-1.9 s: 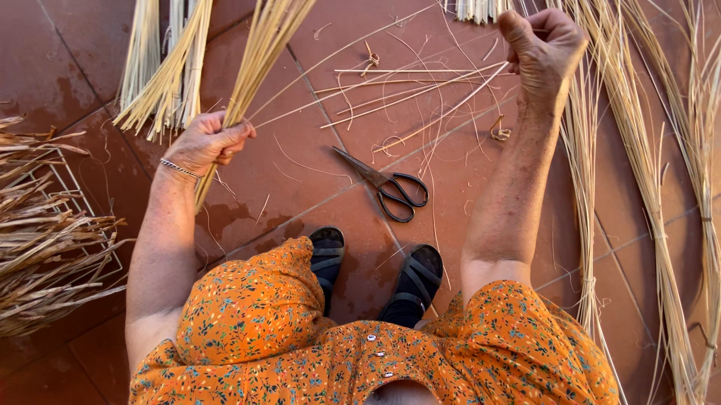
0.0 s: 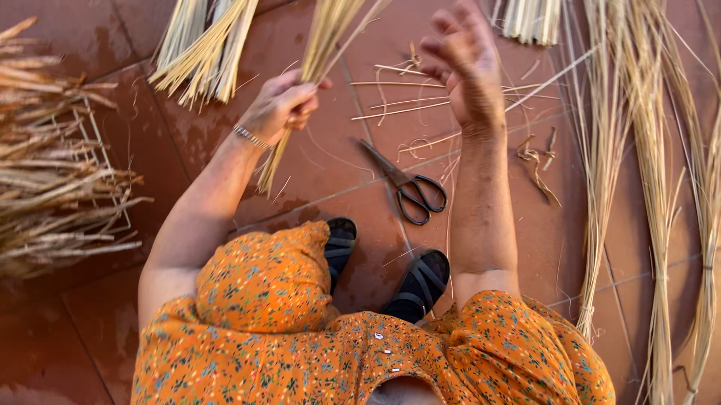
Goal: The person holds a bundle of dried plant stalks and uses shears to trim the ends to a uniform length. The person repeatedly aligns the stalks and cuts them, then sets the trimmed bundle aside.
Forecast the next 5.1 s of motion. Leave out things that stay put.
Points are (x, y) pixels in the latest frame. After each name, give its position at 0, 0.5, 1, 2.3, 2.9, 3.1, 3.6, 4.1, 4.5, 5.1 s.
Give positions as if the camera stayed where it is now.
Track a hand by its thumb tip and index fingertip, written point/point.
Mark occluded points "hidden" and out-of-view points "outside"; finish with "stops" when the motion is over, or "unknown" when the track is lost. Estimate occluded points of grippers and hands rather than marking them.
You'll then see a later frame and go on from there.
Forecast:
bundle of pale dried stalks: (315, 62) (333, 65) (312, 39) (405, 69) (376, 69) (367, 71) (348, 75) (337, 66) (329, 54) (375, 87)
left hand: (311, 88)/(325, 91) (359, 34)/(356, 42) (342, 45)/(345, 26) (342, 122)/(337, 137) (337, 120)/(339, 127) (334, 114)/(336, 119) (338, 108)/(329, 113) (332, 97)/(328, 99) (317, 95)/(315, 99) (329, 143)/(323, 143)

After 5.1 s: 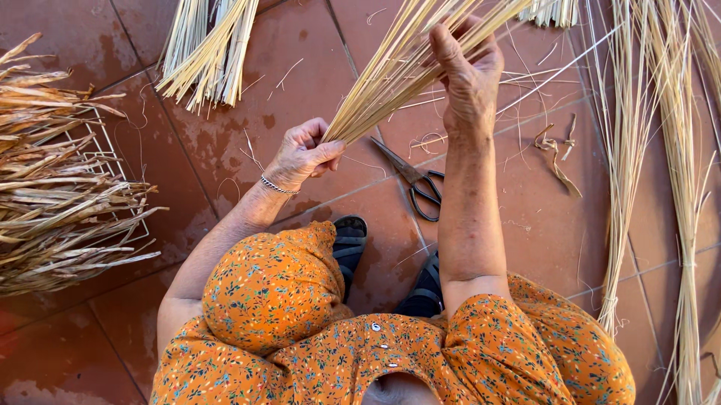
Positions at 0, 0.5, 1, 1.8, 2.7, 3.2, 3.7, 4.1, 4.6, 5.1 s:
bundle of pale dried stalks: (383, 84) (384, 93) (360, 81) (348, 75) (330, 66) (336, 71) stops
left hand: (338, 144)/(332, 144) (324, 130)/(327, 140) (321, 136)/(319, 141) (315, 144)/(316, 140) (311, 132)/(308, 132) (311, 136)/(313, 141) (322, 141)/(315, 135) (322, 146)/(317, 138) (322, 145)/(317, 137) (324, 138)/(317, 137)
right hand: (440, 33)/(448, 20) (445, 44)/(445, 37) (425, 49)/(427, 26) (501, 19)/(529, 14) (461, 42)/(458, 51) (514, 25)/(506, 31) (504, 26)/(511, 27) (455, 22)/(476, 11) (486, 22)/(475, 19) (414, 45)/(417, 51)

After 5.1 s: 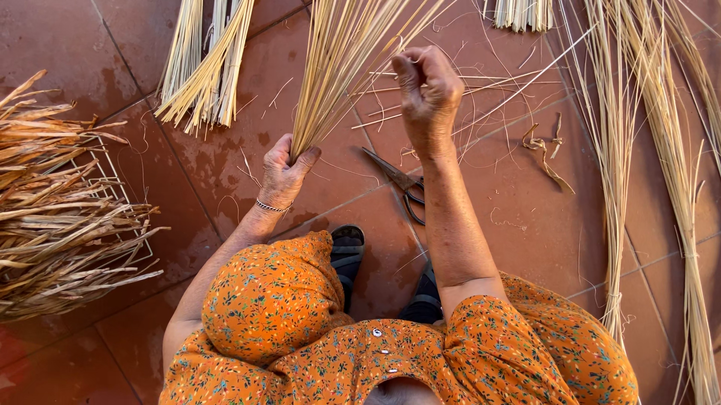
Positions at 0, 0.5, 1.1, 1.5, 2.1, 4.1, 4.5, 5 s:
bundle of pale dried stalks: (327, 88) (309, 82) (278, 65) (268, 60) (346, 72) (293, 85) (412, 37) (440, 80)
left hand: (317, 150)/(311, 150) (311, 136)/(311, 135) (293, 100)/(293, 105) (271, 79)/(288, 81) (337, 123)/(339, 123) outside (402, 62)/(404, 70) (381, 118)/(386, 125)
right hand: (395, 57)/(399, 62) (337, 110)/(345, 111) (314, 180)/(327, 187) (325, 196)/(340, 199) (346, 85)/(334, 72) (432, 60)/(440, 37) (521, 9)/outside (492, 40)/(480, 35)

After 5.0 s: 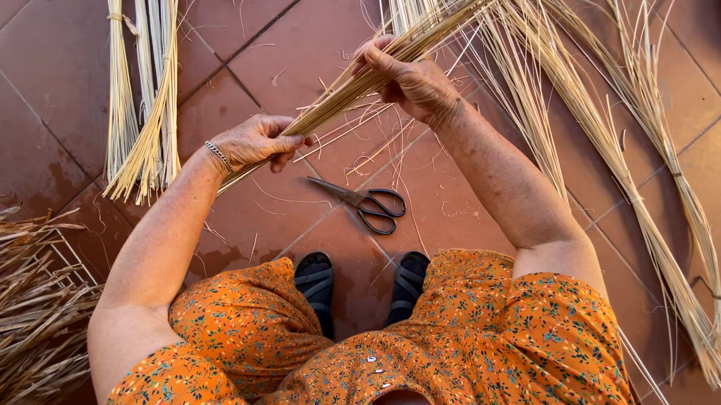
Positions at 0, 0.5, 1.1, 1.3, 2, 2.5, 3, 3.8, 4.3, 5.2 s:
bundle of pale dried stalks: (344, 96) (333, 100) (282, 118) (276, 117) (269, 122) (279, 142) (267, 129) (270, 129) stops
black-handled metal shears: (356, 200) (356, 200) (361, 202) (360, 202) (436, 153) (444, 144) (479, 140) (462, 149) (440, 149) (431, 156)
left hand: (303, 142)/(313, 147) (312, 125)/(318, 130) (283, 121)/(278, 132) (273, 128)/(266, 130) (249, 139)/(242, 143) (257, 156)/(252, 157) (243, 150)/(240, 149) (247, 143)/(240, 140) (254, 141)/(246, 136) (255, 149)/(248, 150)
right hand: (370, 52)/(364, 51) (359, 68)/(351, 76) (375, 221)/(375, 201) (377, 219)/(374, 196) (438, 182)/(435, 154) (438, 162)/(438, 137) (470, 167)/(469, 134) (448, 181)/(463, 135) (424, 185)/(449, 142) (418, 192)/(440, 146)

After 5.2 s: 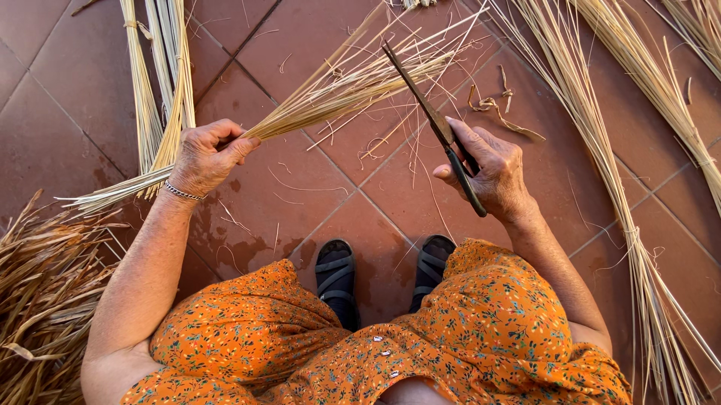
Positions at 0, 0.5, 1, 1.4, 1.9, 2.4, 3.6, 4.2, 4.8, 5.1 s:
bundle of pale dried stalks: (270, 124) (273, 127) (278, 133) (277, 131) (273, 127) (272, 126) (253, 96) (268, 109) (258, 105) (260, 108)
left hand: (256, 142)/(250, 144) (256, 145)/(251, 144) (258, 149)/(253, 148) (260, 147)/(255, 149) (255, 145)/(251, 146) (255, 143)/(249, 144) (242, 128)/(237, 130) (252, 139)/(244, 137) stops
right hand: (429, 172)/(450, 116) (430, 164)/(452, 114) (430, 161)/(449, 108) (427, 157)/(435, 119) (440, 160)/(439, 115) (439, 164)/(440, 116) (435, 161)/(431, 123) (470, 144)/(409, 135) (482, 162)/(430, 130) (449, 167)/(416, 130)

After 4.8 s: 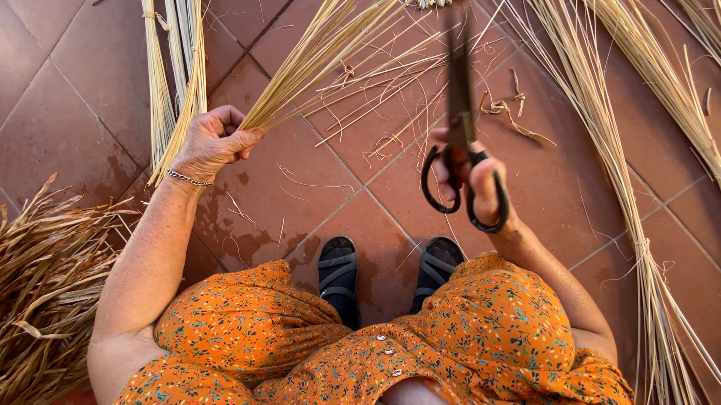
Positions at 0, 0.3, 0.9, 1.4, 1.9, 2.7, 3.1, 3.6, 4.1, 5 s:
bundle of pale dried stalks: (270, 101) (272, 105) (278, 116) (275, 127) (276, 124) (278, 137) (258, 98) (257, 101) (258, 104) (204, 92)
black-handled metal shears: (460, 129) (442, 134) (449, 129) (463, 117) (463, 120) (466, 119) (466, 124) (436, 140) (441, 141) (451, 127)
left hand: (258, 134)/(250, 132) (259, 137)/(251, 136) (257, 144)/(252, 147) (253, 152)/(250, 152) (254, 147)/(253, 151) (252, 155)/(250, 157) (236, 129)/(241, 146) (236, 133)/(238, 146) (237, 137)/(239, 149) (225, 119)/(227, 121)
right hand: (492, 167)/(441, 133) (459, 171)/(427, 133) (461, 162)/(434, 125) (474, 150)/(447, 114) (465, 148)/(445, 129) (475, 145)/(453, 108) (471, 149)/(454, 116) (454, 166)/(421, 145) (467, 160)/(422, 149) (494, 147)/(428, 134)

